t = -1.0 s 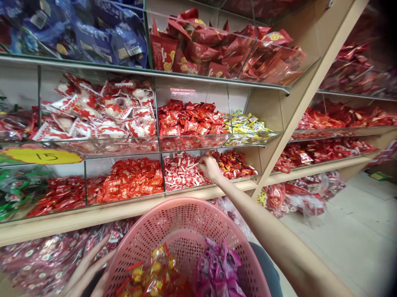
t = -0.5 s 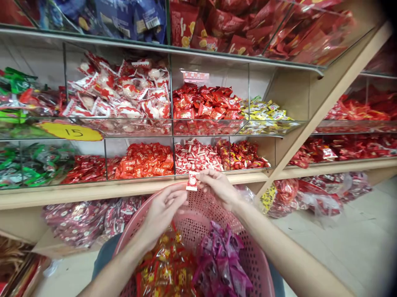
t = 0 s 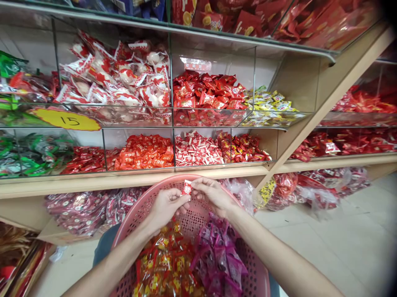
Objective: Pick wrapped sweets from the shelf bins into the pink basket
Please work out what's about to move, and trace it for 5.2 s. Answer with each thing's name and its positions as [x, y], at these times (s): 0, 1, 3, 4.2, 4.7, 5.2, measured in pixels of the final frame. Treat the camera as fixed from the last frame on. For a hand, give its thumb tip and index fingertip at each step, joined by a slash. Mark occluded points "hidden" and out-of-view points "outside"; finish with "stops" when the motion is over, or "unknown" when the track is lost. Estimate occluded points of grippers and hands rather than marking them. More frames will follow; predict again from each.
small red-and-white wrapped sweet: [187, 188] [183, 207] [180, 204] stops
small red-and-white wrapped sweet: hidden hidden hidden [192, 199] [194, 209] [186, 206]
left hand: [192, 197]/[188, 205] [188, 245]/[183, 243] unknown
right hand: [191, 185]/[193, 186] [186, 203]/[184, 206] [208, 134]/[212, 136] [193, 192]/[196, 193] [197, 204]/[193, 204] [191, 199]/[185, 200]

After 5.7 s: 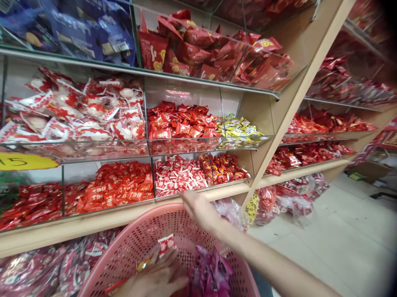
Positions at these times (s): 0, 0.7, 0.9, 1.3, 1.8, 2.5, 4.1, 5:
pink plastic basket: [169, 271] [169, 271] [169, 271] [169, 271] [169, 271] [169, 271] [174, 288] outside
small red-and-white wrapped sweet: hidden hidden hidden [176, 226] [186, 243] [175, 241] [173, 245] [173, 245]
left hand: [190, 280]/[186, 262] [189, 288]/[191, 273] [184, 268]/[189, 260] [177, 226]/[177, 221] [179, 283]/[181, 259] [180, 287]/[178, 265] outside/[113, 272] [154, 255]/[153, 249]
right hand: [186, 201]/[180, 202] [201, 168]/[196, 169] [199, 172]/[198, 174] [183, 217]/[185, 214] [191, 230]/[187, 235] [179, 235]/[175, 232] [188, 173]/[185, 177] [170, 239]/[169, 242]

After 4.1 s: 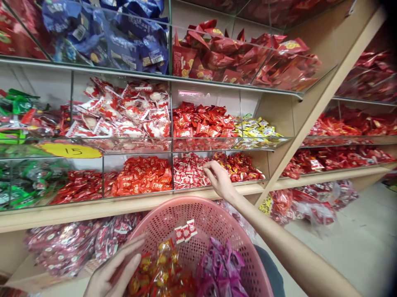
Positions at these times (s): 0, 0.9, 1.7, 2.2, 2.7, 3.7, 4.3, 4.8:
pink plastic basket: [192, 264] [185, 273] [185, 273] [188, 264] [192, 274] [196, 275] stops
small red-and-white wrapped sweet: hidden [183, 232] [199, 232] [203, 247] stops
left hand: [140, 260]/[144, 244] [178, 234]/[176, 230] unknown
right hand: [205, 169]/[202, 172] [190, 223]/[188, 226] [203, 224]/[199, 225] [244, 240]/[240, 224] [254, 245]/[246, 233] [220, 180]/[215, 175] [204, 168]/[200, 166] [211, 163]/[211, 165]

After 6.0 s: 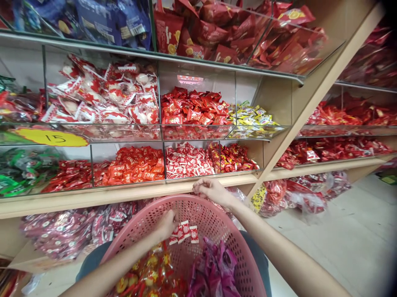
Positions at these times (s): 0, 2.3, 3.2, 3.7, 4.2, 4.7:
pink plastic basket: [185, 262] [180, 257] [182, 252] [181, 259] [180, 263] [178, 259]
small red-and-white wrapped sweet: hidden hidden hidden [192, 174] [176, 227] [176, 227]
left hand: [175, 224]/[177, 224] [121, 243]/[125, 236] stops
right hand: [196, 189]/[195, 188] [187, 214]/[181, 219] [196, 158]/[197, 162] [196, 171]/[200, 176] [182, 227]/[179, 224] [179, 228]/[172, 229]

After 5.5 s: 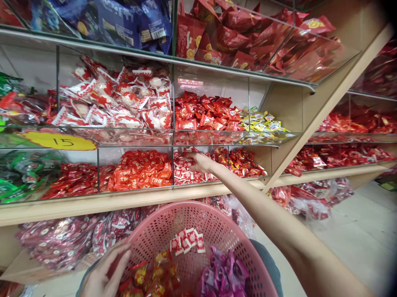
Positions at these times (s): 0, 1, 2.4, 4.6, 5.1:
pink plastic basket: [192, 269] [193, 280] [192, 267] hidden hidden
right hand: [190, 169]/[185, 159] [193, 236]/[189, 230] [202, 161]/[204, 163] [211, 170]/[205, 168] [208, 174]/[206, 176]

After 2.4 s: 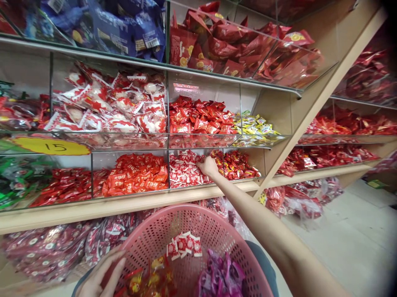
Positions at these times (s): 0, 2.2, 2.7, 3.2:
right hand: [198, 163]/[200, 166] [207, 173]/[200, 171] [204, 177]/[202, 179] [205, 172]/[208, 171]

